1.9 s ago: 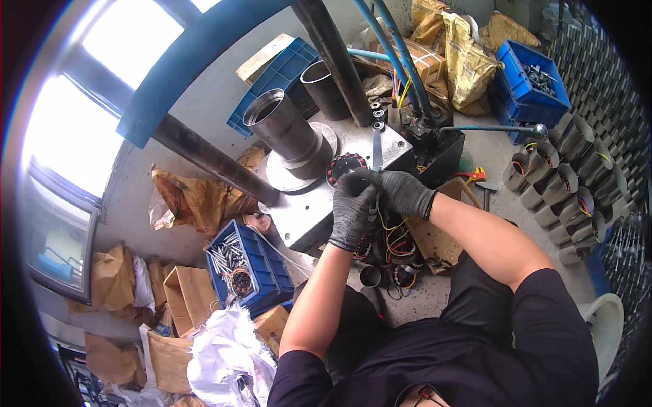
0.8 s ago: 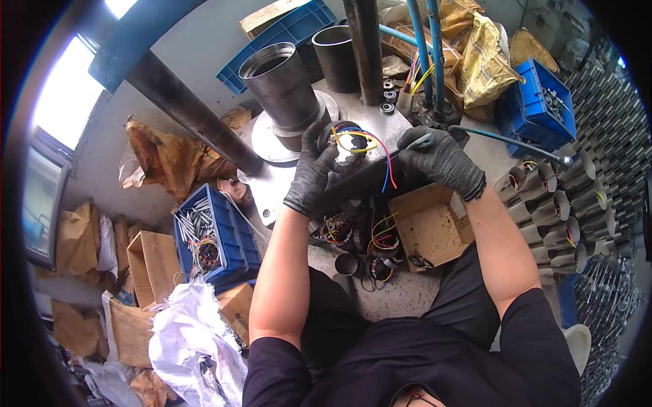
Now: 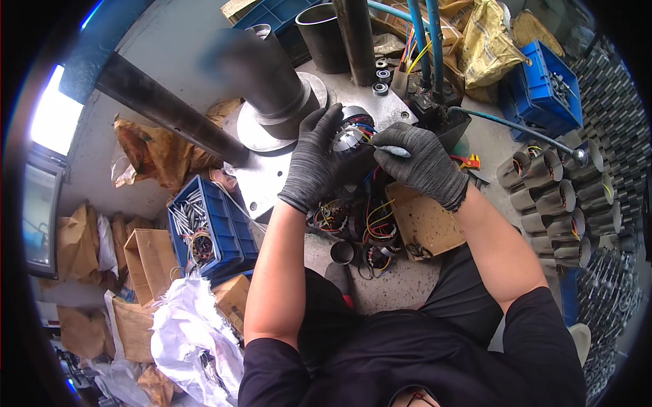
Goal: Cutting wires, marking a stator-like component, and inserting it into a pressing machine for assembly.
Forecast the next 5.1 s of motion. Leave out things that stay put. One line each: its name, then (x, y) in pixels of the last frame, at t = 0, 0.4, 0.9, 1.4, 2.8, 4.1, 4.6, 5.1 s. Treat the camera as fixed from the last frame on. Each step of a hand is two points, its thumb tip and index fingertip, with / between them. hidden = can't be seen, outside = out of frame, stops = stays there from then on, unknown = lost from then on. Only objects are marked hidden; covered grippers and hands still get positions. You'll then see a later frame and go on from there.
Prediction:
light blue utility knife: (390, 150) (408, 145) (410, 140) (399, 137) (404, 155) (417, 145) (414, 145) (419, 150)
left hand: (364, 154)/(336, 109) (360, 153)/(339, 109) (335, 143)/(327, 100) (348, 149)/(336, 103) (337, 141)/(335, 110) (331, 137)/(332, 115) (342, 147)/(344, 104) (341, 145)/(347, 105)
right hand: (379, 156)/(377, 144) (389, 153)/(387, 142) (395, 146)/(396, 133) (384, 141)/(384, 132) (390, 165)/(383, 152) (397, 157)/(394, 142) (398, 157)/(393, 143) (401, 163)/(396, 149)

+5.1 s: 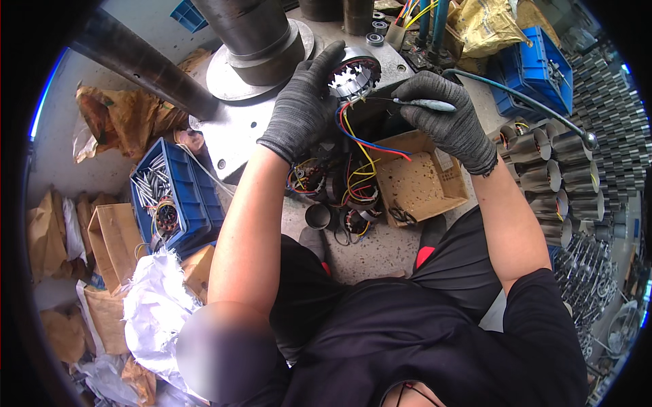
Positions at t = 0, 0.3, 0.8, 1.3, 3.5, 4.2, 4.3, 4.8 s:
light blue utility knife: (422, 103) (413, 121) (422, 115) (422, 116) (407, 102) (390, 97) (403, 91) (423, 94)
left hand: (328, 93)/(341, 48) (332, 95)/(334, 48) (328, 92)/(340, 47) (327, 92)/(340, 47) (347, 122)/(327, 55) (345, 112)/(327, 56) (335, 105)/(322, 55) (340, 106)/(342, 57)
right hand: (403, 114)/(398, 98) (399, 134)/(394, 120) (405, 122)/(401, 108) (405, 121)/(402, 106) (386, 114)/(386, 97) (372, 102)/(375, 86) (384, 92)/(387, 81) (396, 100)/(396, 91)

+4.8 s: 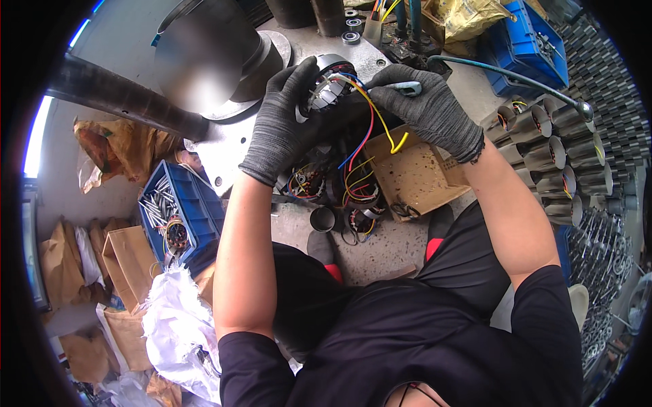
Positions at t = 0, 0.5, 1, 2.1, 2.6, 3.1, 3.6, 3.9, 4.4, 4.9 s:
ring-shaped stator with colored wires: (329, 83) (304, 79) (302, 78) (308, 79) (294, 92) (307, 86) (306, 85) (311, 86) (310, 88) (294, 85)
light blue utility knife: (399, 88) (419, 69) (415, 74) (409, 81) (424, 76) (394, 89) (333, 93) (359, 76) (377, 86) (414, 74)
left hand: (320, 112)/(314, 64) (293, 99)/(279, 68) (289, 97)/(282, 70) (297, 97)/(282, 67) (291, 93)/(280, 70) (294, 106)/(283, 66) (313, 114)/(290, 66) (304, 114)/(293, 62) (307, 109)/(284, 64) (277, 96)/(267, 77)
right hand: (372, 98)/(372, 89) (405, 69)/(399, 62) (396, 79)/(391, 70) (392, 87)/(390, 79) (412, 79)/(405, 68) (368, 95)/(364, 86) (316, 101)/(320, 90) (326, 92)/(332, 89) (348, 101)/(348, 98) (402, 72)/(396, 66)

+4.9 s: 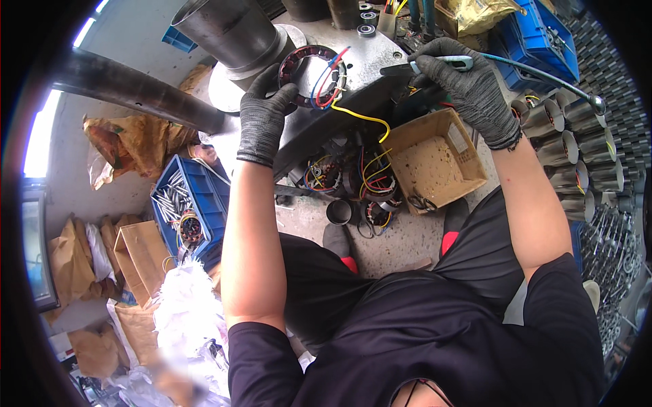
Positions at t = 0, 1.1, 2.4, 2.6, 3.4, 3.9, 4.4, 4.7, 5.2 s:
ring-shaped stator with colored wires: (312, 76) (315, 78) (335, 76) (330, 73) (317, 79) (318, 87) (314, 85) (316, 87) (310, 96)
light blue utility knife: (433, 65) (379, 69) (438, 53) (441, 64) (421, 73) (361, 101) (349, 98) (345, 74) hidden
left hand: (295, 87)/(284, 68) (295, 92)/(283, 68) (359, 123)/(327, 49) (326, 88)/(303, 43) (309, 92)/(311, 52) (307, 109)/(306, 59) (300, 109)/(304, 59) (335, 117)/(316, 59) (315, 92)/(296, 51)
right hand: (422, 62)/(415, 57) (378, 78)/(372, 68) (434, 52)/(431, 42) (436, 61)/(433, 52) (417, 73)/(414, 56) (346, 108)/(347, 92) (337, 105)/(338, 90) (328, 90)/(326, 78) (310, 75)/(319, 66)

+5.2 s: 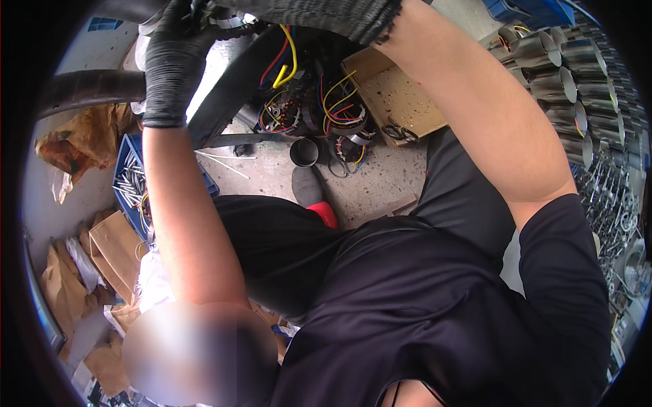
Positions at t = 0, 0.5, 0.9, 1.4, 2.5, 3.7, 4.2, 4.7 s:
ring-shaped stator with colored wires: (230, 22) (227, 21) (226, 23) (234, 23) (226, 7) (162, 34) outside outside
light blue utility knife: hidden hidden hidden hidden (275, 18) outside hidden hidden
left hand: (235, 16)/outside (205, 23)/(196, 7) (210, 29)/(197, 8) (212, 21)/(200, 4) (220, 22)/outside (147, 70)/(156, 55) (221, 22)/(261, 8) (238, 4)/outside
right hand: outside (237, 0)/outside (235, 8)/outside (223, 2)/outside (297, 56)/(282, 45) outside outside outside

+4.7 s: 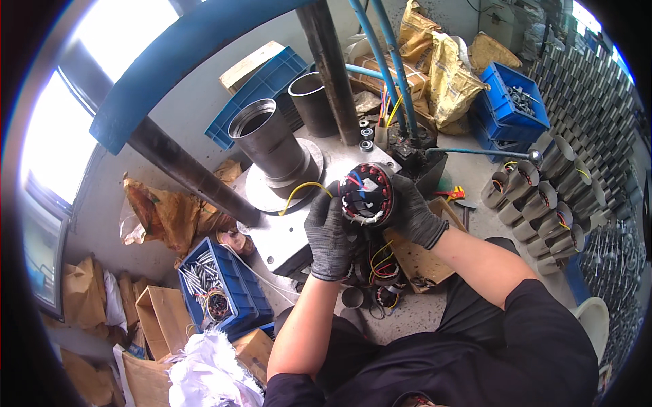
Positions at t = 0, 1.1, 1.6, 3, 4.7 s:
ring-shaped stator with colored wires: (366, 193) (391, 200) (391, 198) (342, 190) (246, 106)
left hand: (343, 202)/(340, 186) (380, 239)/(361, 198) (395, 244)/(371, 192) (352, 211)/(343, 203) (254, 129)/(242, 119)
right hand: (387, 183)/(364, 168) (413, 166)/(373, 186) (416, 156)/(379, 174) (411, 174)/(386, 197) (372, 254)/(372, 244)

